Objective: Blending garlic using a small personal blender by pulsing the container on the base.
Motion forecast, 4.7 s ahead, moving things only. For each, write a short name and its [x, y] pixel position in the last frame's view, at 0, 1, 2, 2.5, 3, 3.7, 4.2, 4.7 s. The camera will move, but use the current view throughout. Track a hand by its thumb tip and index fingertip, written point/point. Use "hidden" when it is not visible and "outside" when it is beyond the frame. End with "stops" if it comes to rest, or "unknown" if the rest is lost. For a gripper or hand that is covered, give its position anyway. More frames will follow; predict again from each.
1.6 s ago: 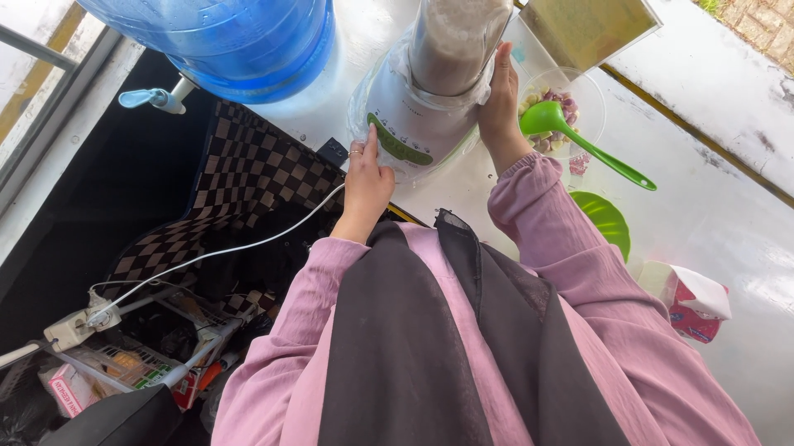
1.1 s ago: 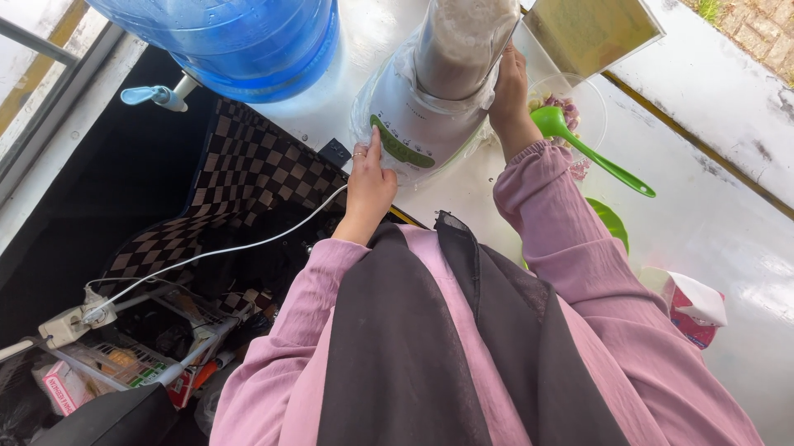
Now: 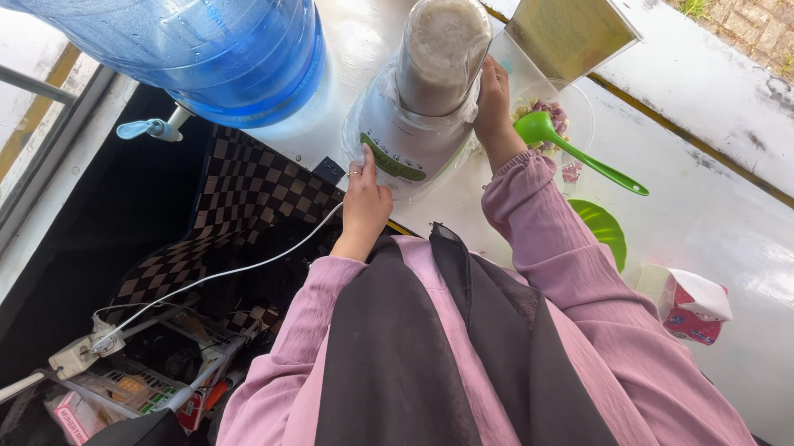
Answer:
left hand: [378, 187]/[365, 146] [379, 188]/[366, 147] [382, 191]/[366, 146] [384, 192]/[366, 146] [391, 185]/[367, 145] [394, 164]/[359, 132] stops
right hand: [482, 58]/[462, 72] [482, 54]/[467, 75] [483, 54]/[467, 73] [483, 53]/[463, 70] [485, 53]/[463, 69] [485, 57]/[464, 77] [489, 66]/[474, 58] [490, 66]/[470, 55]

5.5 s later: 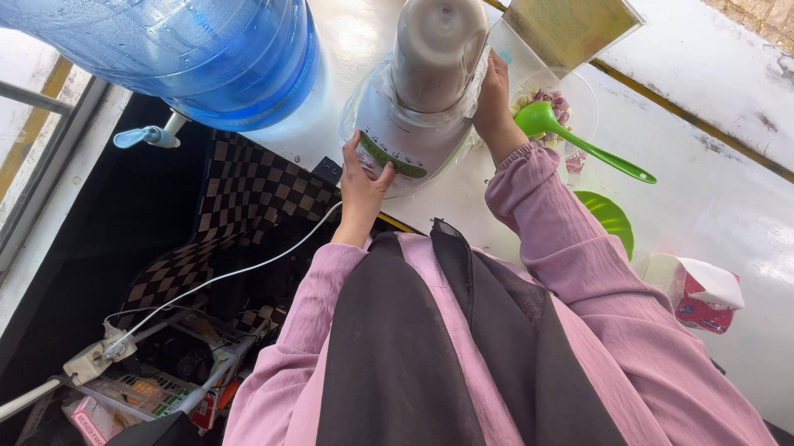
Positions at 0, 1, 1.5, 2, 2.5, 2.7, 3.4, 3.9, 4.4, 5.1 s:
crumpled white tissue: [473, 93] [475, 87] [478, 85] [477, 83] [478, 84] [478, 84] [478, 83] [479, 84] [482, 85] [503, 132]
right hand: [481, 55]/[459, 56] [473, 48]/[457, 52] [474, 55]/[464, 69] [474, 53]/[460, 58] [474, 52]/[460, 57] [474, 51]/[458, 49] [477, 49]/[458, 54] [477, 50]/[463, 60] [475, 54]/[461, 61] [472, 108]/[476, 97]

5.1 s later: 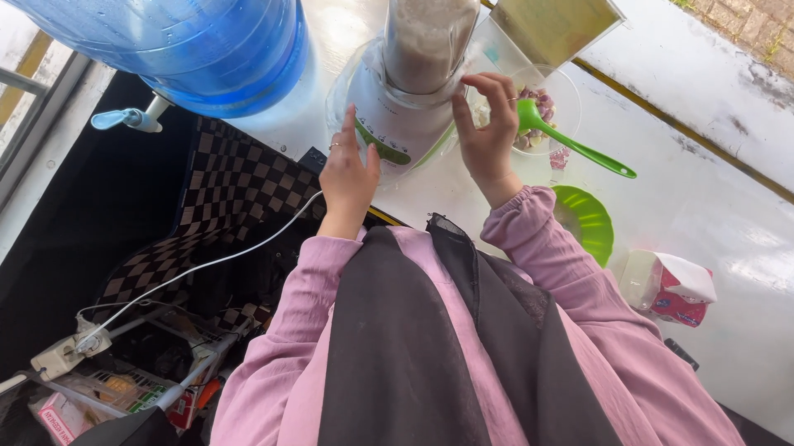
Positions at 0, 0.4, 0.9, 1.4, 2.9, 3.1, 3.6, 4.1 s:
left hand: [371, 146]/[349, 109] [420, 109]/[372, 52] [459, 95]/[368, 12] [457, 90]/[361, 12] [404, 105]/[352, 39] [349, 152]/[354, 133] [372, 190]/[367, 149] [374, 197]/[377, 159]
right hand: [459, 92]/[463, 81] [457, 81]/[464, 63] [458, 94]/[460, 70] [416, 94]/[468, 15] [394, 79]/[459, 27] [398, 81]/[459, 26] [399, 81]/[466, 25] [398, 82]/[454, 31]

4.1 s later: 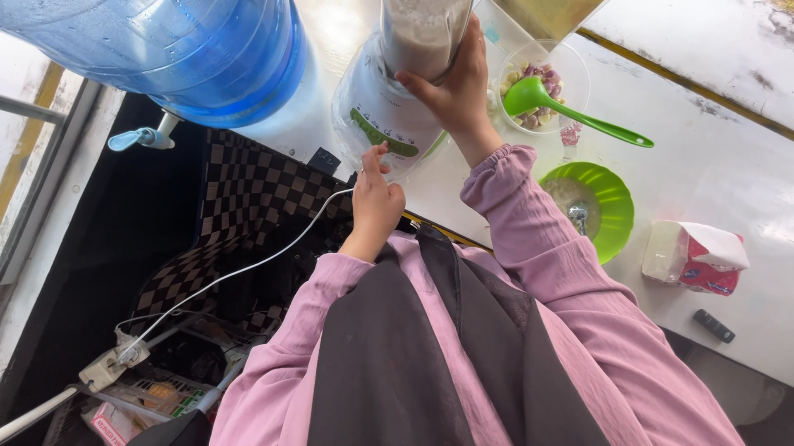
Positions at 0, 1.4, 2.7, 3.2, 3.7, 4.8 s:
clear blender jar with garlic paste: [423, 36] [428, 13] stops
left hand: [385, 192]/[384, 153] [379, 171]/[384, 139] [400, 175]/[379, 109] [404, 176]/[389, 109] [401, 179]/[391, 113] [401, 192]/[399, 127]

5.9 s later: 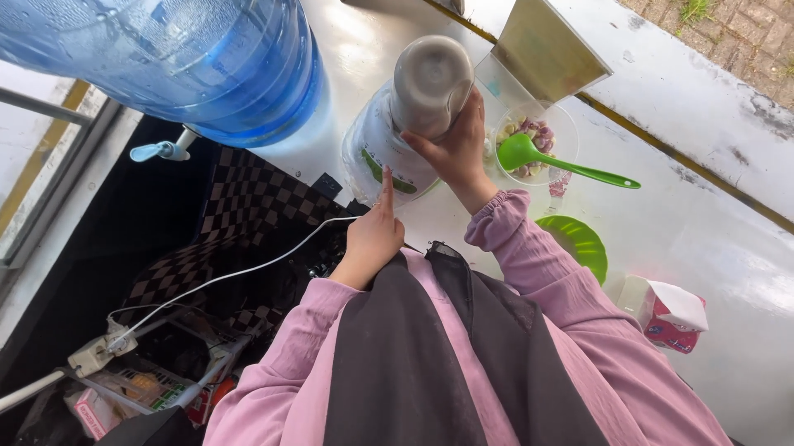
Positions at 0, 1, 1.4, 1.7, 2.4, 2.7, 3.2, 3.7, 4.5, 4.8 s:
left hand: [392, 223]/[386, 168] [405, 230]/[381, 172] [411, 226]/[384, 166] [411, 226]/[386, 168] [411, 228]/[385, 171] [411, 228]/[387, 171] [409, 229]/[387, 171] [393, 222]/[368, 172] [392, 228]/[394, 167] [400, 219]/[384, 169]

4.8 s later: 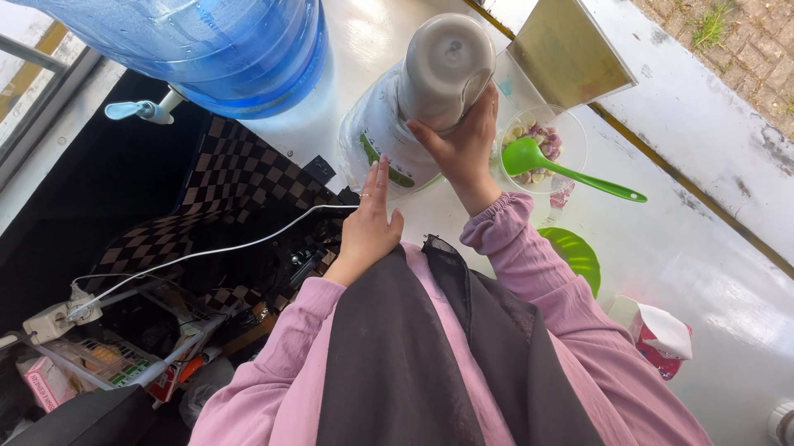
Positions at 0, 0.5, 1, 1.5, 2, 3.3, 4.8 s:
clear blender jar with garlic paste: [447, 71] [480, 60] [461, 84] [461, 82] [457, 91] [453, 93] [449, 74]
left hand: [394, 214]/[383, 159] [467, 52]/outside [514, 35]/[481, 47] [521, 38]/[476, 52] [524, 38]/[482, 42] [530, 34]/[501, 46] [482, 15]/[502, 11]
right hand: [410, 122]/[476, 72] [431, 118]/[488, 80] [414, 125]/[473, 78] stops

